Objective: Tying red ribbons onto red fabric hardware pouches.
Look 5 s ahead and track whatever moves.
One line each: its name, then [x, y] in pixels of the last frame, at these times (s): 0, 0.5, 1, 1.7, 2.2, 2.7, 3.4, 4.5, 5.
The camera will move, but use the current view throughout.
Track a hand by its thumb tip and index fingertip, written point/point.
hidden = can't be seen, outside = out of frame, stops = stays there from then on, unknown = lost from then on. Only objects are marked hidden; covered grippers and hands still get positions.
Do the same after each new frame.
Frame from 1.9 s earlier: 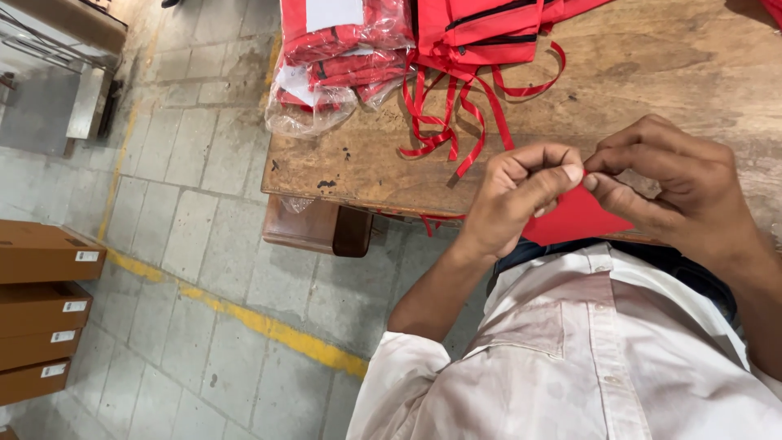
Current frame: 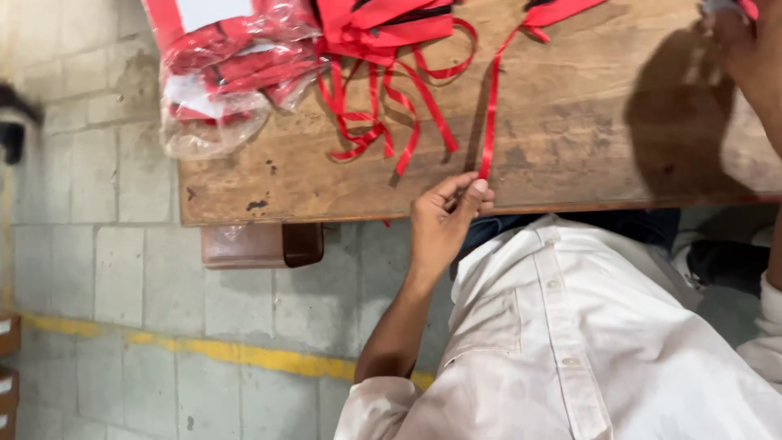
red fabric hardware pouch: [565, 10] [565, 10] [565, 10] [565, 10] [565, 10] [565, 10] [565, 10] [565, 10] [483, 16]
small knife with cream handle: [721, 9] hidden hidden [540, 209] [549, 216] [535, 197] [540, 177] [594, 97] [595, 100]
red satin ribbon piece: [491, 110] [535, 129] [525, 145] [507, 123] [521, 120] [499, 117] [491, 112] [487, 126] [489, 102]
long red satin ribbon: hidden [439, 213] [424, 224] [416, 221] [409, 212] [416, 207] [503, 190] [424, 228] [422, 240]
left hand: [479, 189]/[482, 179] [539, 179]/[538, 164] [517, 234]/[521, 222] [505, 222]/[515, 210] [523, 212]/[487, 146] [530, 222]/[530, 183] [505, 200]/[511, 178] [470, 217]/[423, 163] [503, 258]/[467, 207]

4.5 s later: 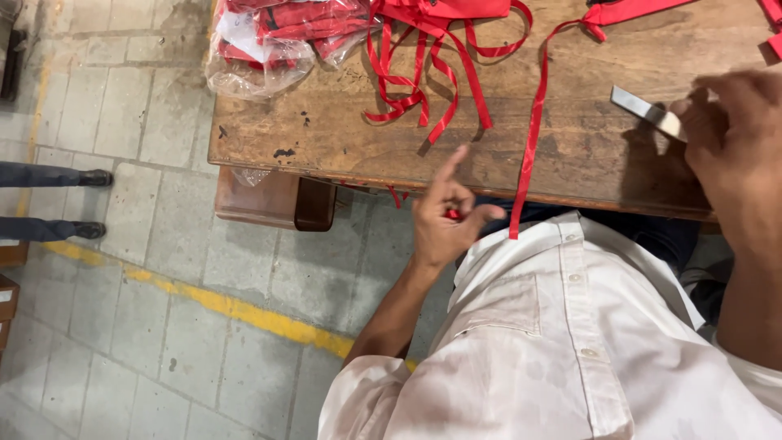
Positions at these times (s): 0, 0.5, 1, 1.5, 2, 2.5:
red fabric hardware pouch: [635, 9] [502, 10] [442, 10] outside stops
red fabric hardware pouch: hidden hidden hidden outside [693, 9] [586, 28]
red satin ribbon piece: [535, 122] [536, 104] [537, 88] [509, 81] stops
long red satin ribbon: [452, 215] [449, 226] [438, 226] [472, 211] [466, 212] [471, 217]
left hand: [501, 211]/[463, 150] [529, 256]/[502, 200] [536, 239]/[544, 218] [540, 214]/[558, 204] [549, 216]/[564, 203] [553, 224]/[570, 211]

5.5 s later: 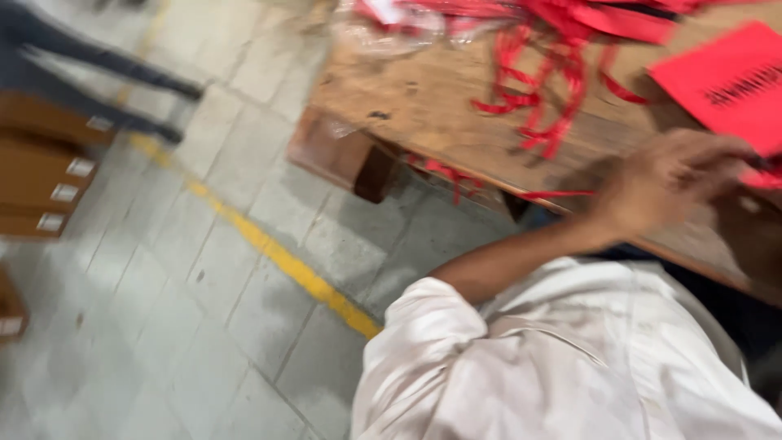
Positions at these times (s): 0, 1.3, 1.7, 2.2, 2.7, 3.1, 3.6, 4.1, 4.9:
red fabric hardware pouch: hidden [718, 115] [714, 124] [704, 127] [710, 117] [711, 124] [710, 132] [710, 123] [705, 125]
long red satin ribbon: [562, 194] [663, 231] [657, 245] [655, 243] [660, 240] [661, 249] [661, 251] [665, 245] [644, 249]
left hand: [739, 182]/[742, 159] [705, 194]/[724, 180] [702, 204]/[723, 190] [705, 212]/[717, 200] [709, 199]/[719, 187] [698, 214]/[715, 193] [668, 207]/[682, 180] [684, 196]/[693, 171] [684, 200]/[703, 180]

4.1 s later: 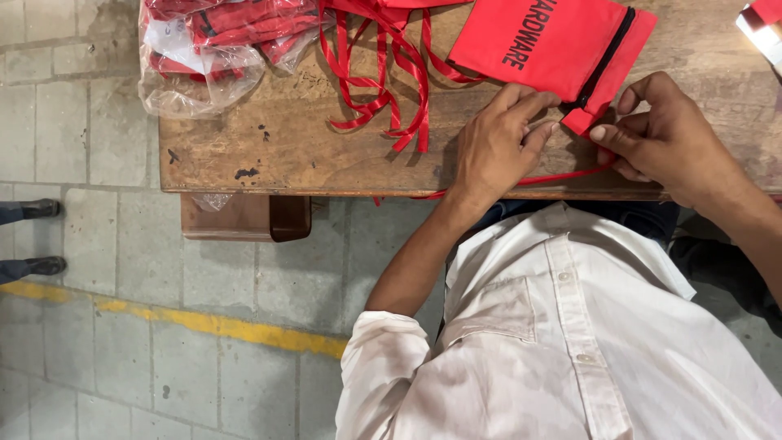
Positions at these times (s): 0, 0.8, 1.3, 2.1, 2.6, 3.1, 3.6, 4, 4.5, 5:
red fabric hardware pouch: [552, 43] [549, 45] [548, 44] [553, 34] [547, 36] [550, 36] [562, 31] [567, 18] [566, 8] [554, 11]
long red satin ribbon: [562, 176] [546, 186] [552, 182] [556, 178] [567, 167] [561, 170] [558, 154] [565, 145] [574, 111] [564, 106]
left hand: [558, 127]/[556, 99] [560, 131]/[568, 105] [563, 133]/[568, 105] [552, 119]/[557, 92] [572, 118]/[575, 99] [568, 113]/[565, 97] [548, 104]/[543, 87] [554, 105]/[547, 91] [584, 130]/[564, 101] [562, 130]/[556, 120]
right hand: [600, 132]/[622, 115] [593, 131]/[608, 101] [590, 125]/[602, 97] [598, 102]/[600, 88] [614, 99]/[617, 75] [604, 99]/[603, 75] [597, 83]/[607, 69] [598, 90]/[604, 67] [583, 86]/[574, 67] [589, 73]/[578, 60]

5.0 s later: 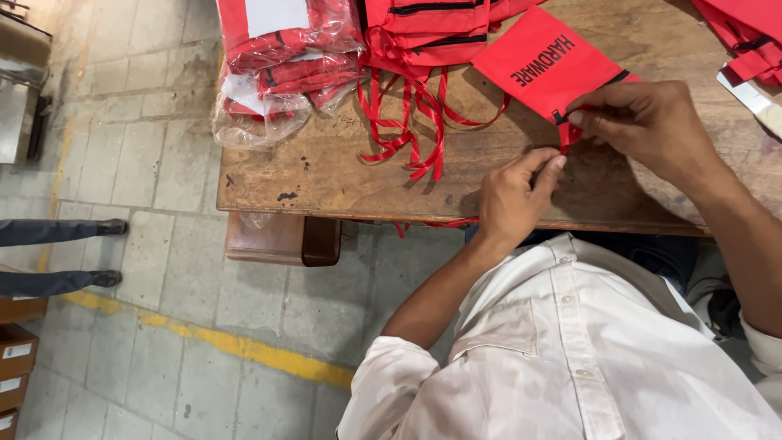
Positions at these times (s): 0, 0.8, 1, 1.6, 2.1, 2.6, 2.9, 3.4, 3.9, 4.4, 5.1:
red fabric hardware pouch: [552, 68] [500, 115] [499, 117] [562, 172] [539, 181] [543, 159] [549, 146] [557, 170] [542, 160] [569, 196] [542, 227]
long red satin ribbon: [563, 143] [532, 133] [537, 136] [533, 145] [545, 153] [551, 145] [500, 214] [497, 219] [486, 233] [509, 203] [426, 230]
left hand: [562, 162]/[558, 155] [521, 151]/[531, 134] [521, 159]/[534, 143] [528, 163]/[520, 140] [530, 160]/[534, 138] [543, 159]/[538, 152] [521, 154]/[538, 149] [516, 157]/[526, 150] [498, 148]/[531, 154] [567, 196]/[566, 180] [559, 198]/[565, 168]
right hand: [582, 116]/[574, 106] [583, 165]/[538, 159] [576, 145]/[542, 146] [560, 134]/[544, 122] [554, 118]/[535, 133] [546, 151]/[553, 138] [559, 150]/[578, 121] [617, 99]/[627, 106] [576, 181]/[571, 175] [610, 172]/[566, 156] [592, 153]/[568, 145]

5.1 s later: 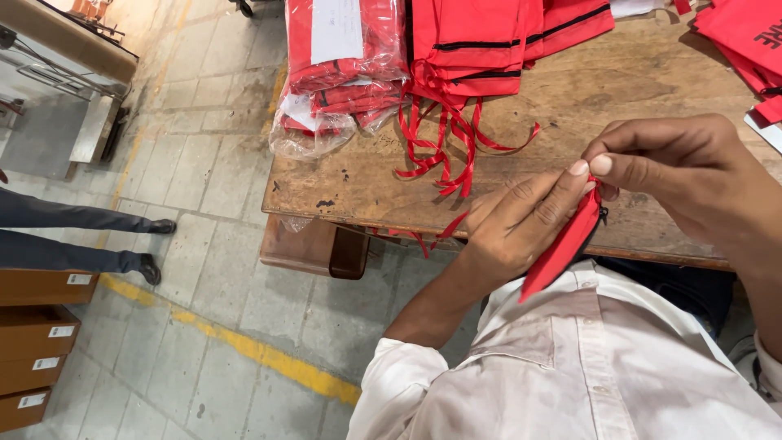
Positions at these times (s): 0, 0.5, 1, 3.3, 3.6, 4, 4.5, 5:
red fabric hardware pouch: [565, 242] [573, 241] [594, 227] [620, 81] hidden hidden hidden hidden
small knife with cream handle: [766, 134] [766, 134] [766, 134] hidden hidden [567, 264] [577, 286] [581, 278]
long red satin ribbon: [455, 225] [449, 229] [532, 230] [542, 160] [547, 168] [550, 187] [571, 186] [550, 194]
left hand: [578, 201]/[583, 168] [581, 181]/[568, 164] [562, 175]/[578, 183] [510, 238]/[502, 230] [504, 254]/[513, 251] [547, 282]/[496, 216] [555, 303]/[555, 245] [563, 294]/[568, 199]
right hand: [611, 164]/[590, 157] [598, 191]/[577, 168] [582, 199]/[612, 161] unknown

